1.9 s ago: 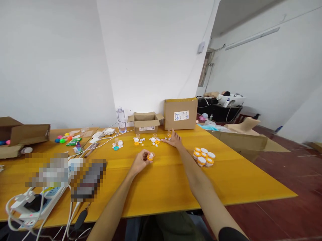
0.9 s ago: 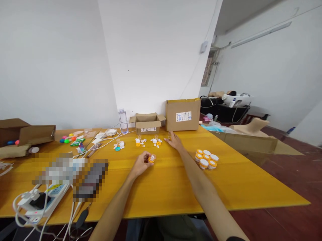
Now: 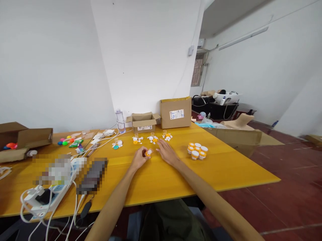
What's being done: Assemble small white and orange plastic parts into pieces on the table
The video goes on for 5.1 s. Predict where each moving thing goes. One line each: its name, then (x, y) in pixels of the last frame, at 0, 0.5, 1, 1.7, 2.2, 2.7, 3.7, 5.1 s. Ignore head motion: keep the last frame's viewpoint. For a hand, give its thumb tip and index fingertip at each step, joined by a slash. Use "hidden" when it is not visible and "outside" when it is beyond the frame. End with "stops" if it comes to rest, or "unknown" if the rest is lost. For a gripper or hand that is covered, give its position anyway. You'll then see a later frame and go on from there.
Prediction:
right hand: (156, 149)/(154, 144) (149, 152)/(148, 154) stops

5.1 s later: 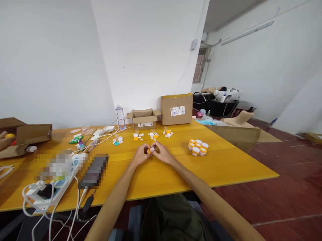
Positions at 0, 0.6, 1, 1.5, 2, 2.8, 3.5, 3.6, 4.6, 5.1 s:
right hand: (150, 150)/(150, 149) (150, 151)/(150, 149) (151, 149)/(151, 148) (155, 145)/(152, 141) (154, 147)/(153, 145) (151, 149)/(150, 150) (151, 151)/(150, 151) (151, 151)/(150, 151) (151, 151)/(150, 150) (153, 146)/(152, 144)

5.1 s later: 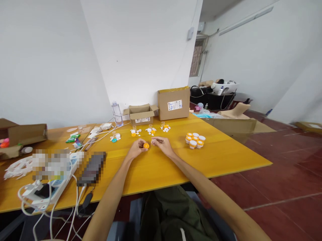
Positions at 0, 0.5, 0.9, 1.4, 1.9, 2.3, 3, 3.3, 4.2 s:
left hand: (148, 150)/(146, 145) (147, 148)/(146, 143) (151, 147)/(150, 146) (149, 143)/(148, 146) (150, 144)/(148, 146) (149, 143)/(148, 142) (150, 145)/(149, 143) stops
right hand: (151, 141)/(150, 140) (149, 144)/(149, 144) (147, 148)/(150, 146) (146, 148)/(149, 146) (146, 147)/(148, 146) (148, 143)/(150, 150) (149, 141)/(151, 150) stops

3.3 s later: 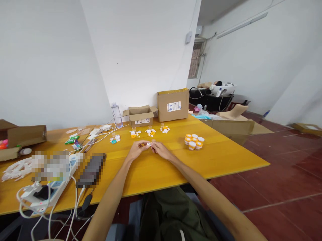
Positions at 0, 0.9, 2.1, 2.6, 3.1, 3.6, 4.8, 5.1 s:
small white plastic insert: (149, 144) (149, 144) (152, 138) (152, 139) (150, 143) stops

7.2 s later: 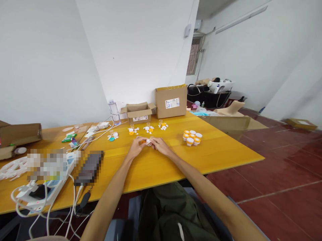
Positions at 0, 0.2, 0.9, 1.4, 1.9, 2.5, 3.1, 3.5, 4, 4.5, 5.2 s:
left hand: (148, 143)/(150, 142) (148, 143)/(149, 141) (150, 147)/(152, 145) (150, 148)/(152, 145) (148, 148)/(150, 142) (143, 146)/(145, 143) (143, 147)/(145, 144) (146, 149)/(147, 144) stops
right hand: (148, 138)/(151, 146) (148, 138)/(151, 147) (152, 140)/(155, 148) (153, 144)/(154, 147) (155, 141)/(156, 144) (148, 146)/(144, 141) (150, 144)/(147, 142) (150, 148)/(142, 148) (147, 148)/(143, 149) (143, 148)/(143, 149) (143, 147)/(143, 148)

